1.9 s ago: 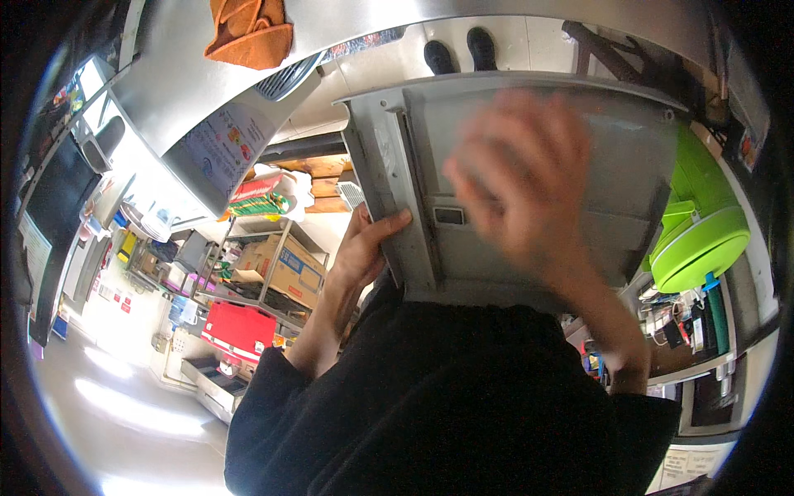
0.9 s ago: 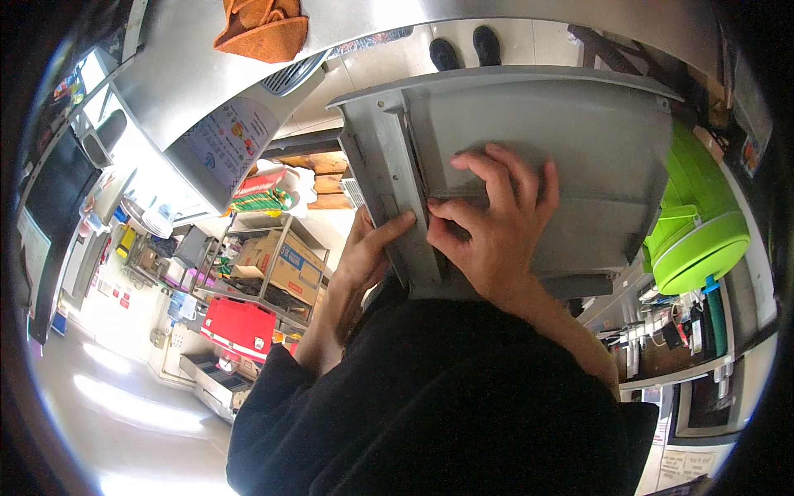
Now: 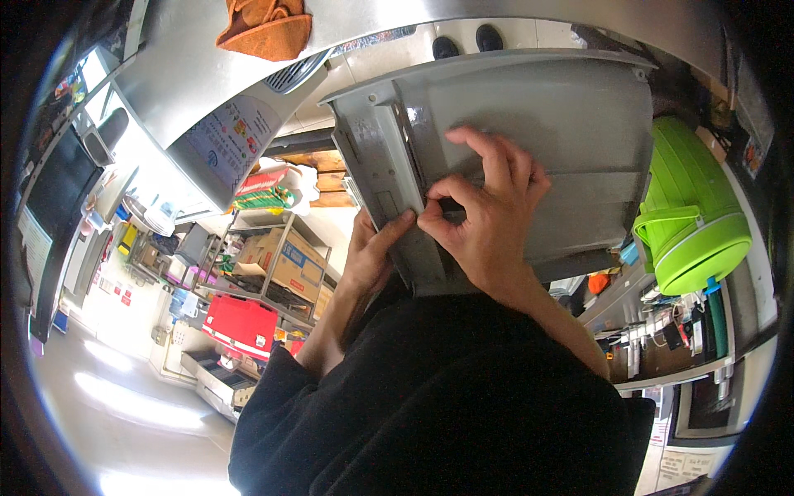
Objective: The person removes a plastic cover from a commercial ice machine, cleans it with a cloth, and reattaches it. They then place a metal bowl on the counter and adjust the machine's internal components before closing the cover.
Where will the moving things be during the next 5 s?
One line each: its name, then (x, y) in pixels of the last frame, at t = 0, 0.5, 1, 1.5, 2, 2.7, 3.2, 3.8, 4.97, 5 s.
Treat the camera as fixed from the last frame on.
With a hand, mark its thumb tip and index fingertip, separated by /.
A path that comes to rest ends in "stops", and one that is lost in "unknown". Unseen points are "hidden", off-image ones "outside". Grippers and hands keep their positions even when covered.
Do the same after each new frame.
grey plastic machine cover: (494, 171) (488, 161) (487, 162) (456, 145) (473, 151) (485, 162) (479, 160) (460, 146) stops
left hand: (408, 213)/(411, 196) (397, 215)/(401, 197) (400, 220)/(402, 195) (376, 161)/(372, 135) (371, 172)/(371, 142) (388, 201)/(387, 159) (386, 207)/(385, 165) (381, 199)/(364, 142) (373, 188)/(373, 144) (372, 184)/(372, 142)
right hand: (438, 208)/(447, 210) (465, 195)/(464, 179) (428, 199)/(437, 188) (424, 176)/(432, 164) (447, 130)/(454, 117) (417, 145)/(422, 133) (403, 150)/(420, 145) (407, 141)/(410, 125) (390, 121)/(394, 103) (386, 117)/(390, 100)

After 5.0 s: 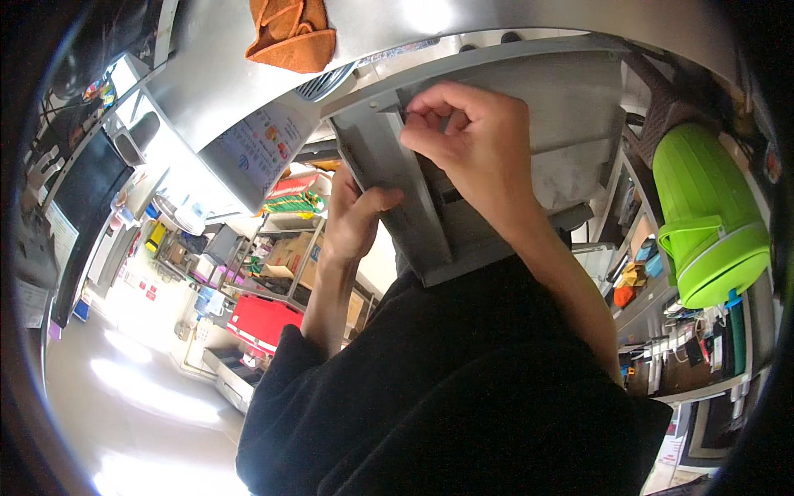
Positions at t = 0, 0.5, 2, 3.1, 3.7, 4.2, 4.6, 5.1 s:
grey plastic machine cover: (484, 156) (285, 176) hidden hidden hidden hidden outside (546, 420)
left hand: (396, 192)/(397, 151) (161, 296)/(151, 253) outside outside outside outside (128, 419)/(105, 401) (280, 358)/(288, 301)

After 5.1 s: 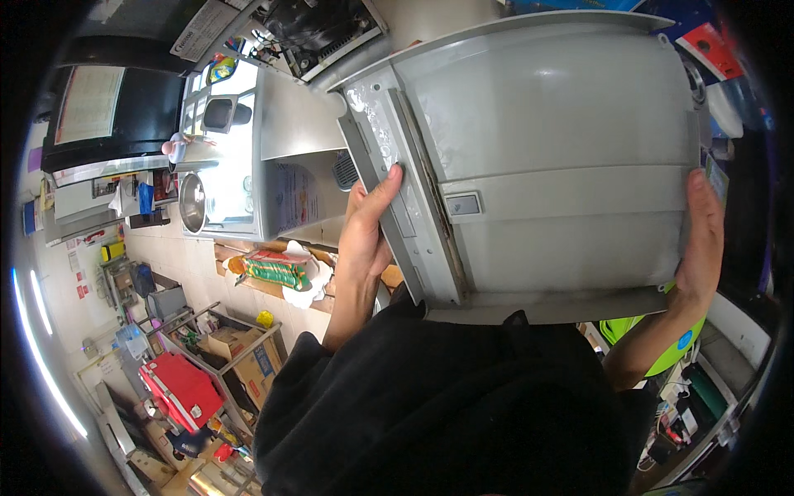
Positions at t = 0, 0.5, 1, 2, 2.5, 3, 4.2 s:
grey plastic machine cover: (527, 184) (531, 179) (535, 178) (481, 106) (316, 255) (240, 265) (187, 287)
orange cloth: hidden hidden hidden hidden (399, 88) (330, 105) (338, 297)
left hand: (396, 170)/(407, 159) (430, 228)/(430, 218) (435, 238)/(432, 227) (357, 207)/(360, 204) (278, 340)/(287, 324) (250, 361)/(247, 342) (197, 362)/(190, 338)
right hand: (693, 171)/(678, 165) (685, 164)/(683, 163) (681, 155)/(678, 155) (645, 63)/(629, 49) (458, 110)/(465, 95) (312, 96)/(311, 85) (270, 328)/(267, 327)

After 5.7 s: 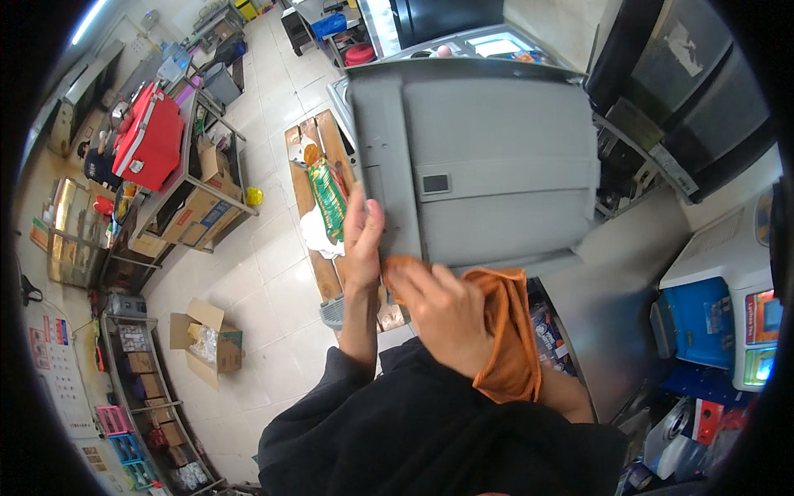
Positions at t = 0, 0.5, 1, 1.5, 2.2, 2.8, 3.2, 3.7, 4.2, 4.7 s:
grey plastic machine cover: (474, 177) (475, 190) (486, 213) (478, 213) (499, 210) (508, 227) (499, 212) (502, 243) (474, 211) (496, 202)
orange cloth: (502, 332) (542, 258) (607, 287) (587, 199) (396, 156) (567, 353) (534, 343) (495, 265) (573, 257) (541, 224)
left hand: (373, 202)/(375, 175) (371, 219)/(366, 186) (390, 235)/(385, 195) (363, 242)/(380, 203) (401, 282)/(392, 211) (397, 259)/(406, 209) (401, 239)/(398, 201) (413, 249)/(406, 212) (352, 248)/(345, 206) (399, 213)/(394, 183)
right hand: (408, 290)/(399, 271) (443, 136)/(436, 101) (604, 128)/(605, 114) (602, 124)/(592, 88) (432, 171)/(406, 124) (428, 287)/(417, 259) (415, 344)/(405, 325) (490, 146)/(467, 130) (640, 149)/(641, 142) (516, 196)/(525, 170)

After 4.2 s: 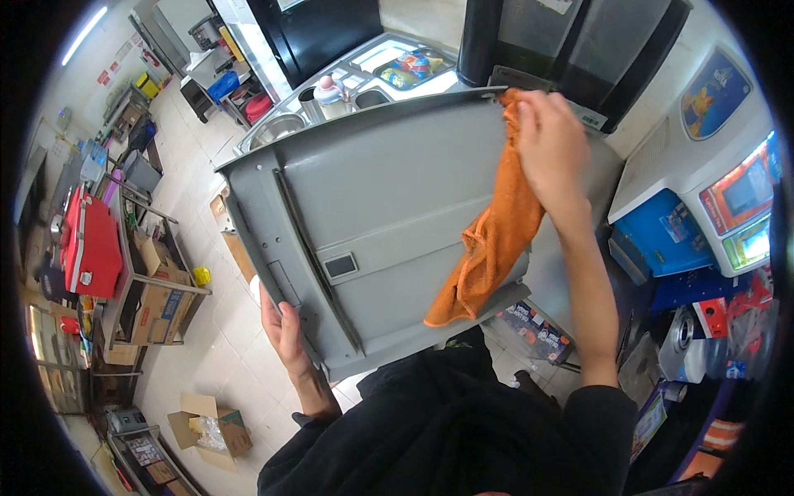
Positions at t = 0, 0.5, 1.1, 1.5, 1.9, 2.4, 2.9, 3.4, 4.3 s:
grey plastic machine cover: (385, 229) (398, 215) (375, 200) (342, 203) (348, 214) (330, 217) (328, 198) (310, 202) (344, 184)
orange cloth: (496, 236) (447, 220) (427, 290) (463, 231) (453, 248) (529, 238) (432, 300) (349, 327) (379, 318)
left hand: (283, 303)/(268, 266) (312, 258)/(301, 230) (293, 243)/(286, 222) (243, 272)/(244, 242) (231, 294)/(246, 259) (224, 297)/(239, 268) (218, 281)/(244, 244) (229, 277)/(227, 252) (276, 258)/(259, 235)
right hand: (526, 107)/(527, 100) (416, 202)/(416, 174) (360, 328)/(335, 307) (464, 233)/(451, 212) (451, 256)/(432, 221) (555, 202)/(546, 190) (475, 271)/(460, 246) (366, 332)/(345, 325) (391, 323)/(374, 317)

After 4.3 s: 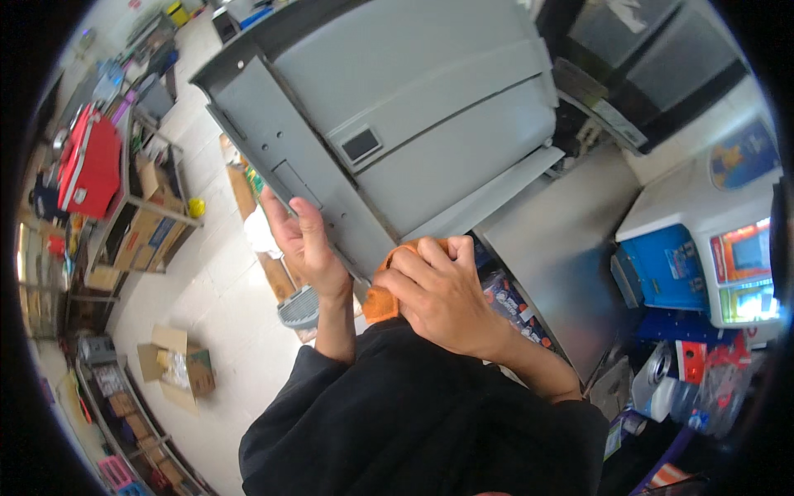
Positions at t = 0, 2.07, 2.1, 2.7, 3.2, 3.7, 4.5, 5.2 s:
grey plastic machine cover: (391, 130) (491, 206) (487, 203) (486, 231) (457, 181) (535, 183) (553, 140) (558, 151)
orange cloth: (395, 283) (582, 277) (581, 278) (496, 202) (553, 313) (587, 296) stops
left hand: (296, 195)/(279, 166) (426, 221)/(430, 185) (420, 220)/(423, 185) (436, 239)/(438, 199) (400, 209)/(397, 169) (485, 190)/(476, 157) (505, 128)/(489, 100) (502, 126)/(488, 102)
right hand: (403, 291)/(387, 281) (576, 277)/(589, 276) (572, 285)/(583, 284) (510, 179)/(519, 170) (574, 299)/(574, 296) (577, 215)/(595, 214) (608, 193)/(622, 200) (603, 194)/(616, 198)

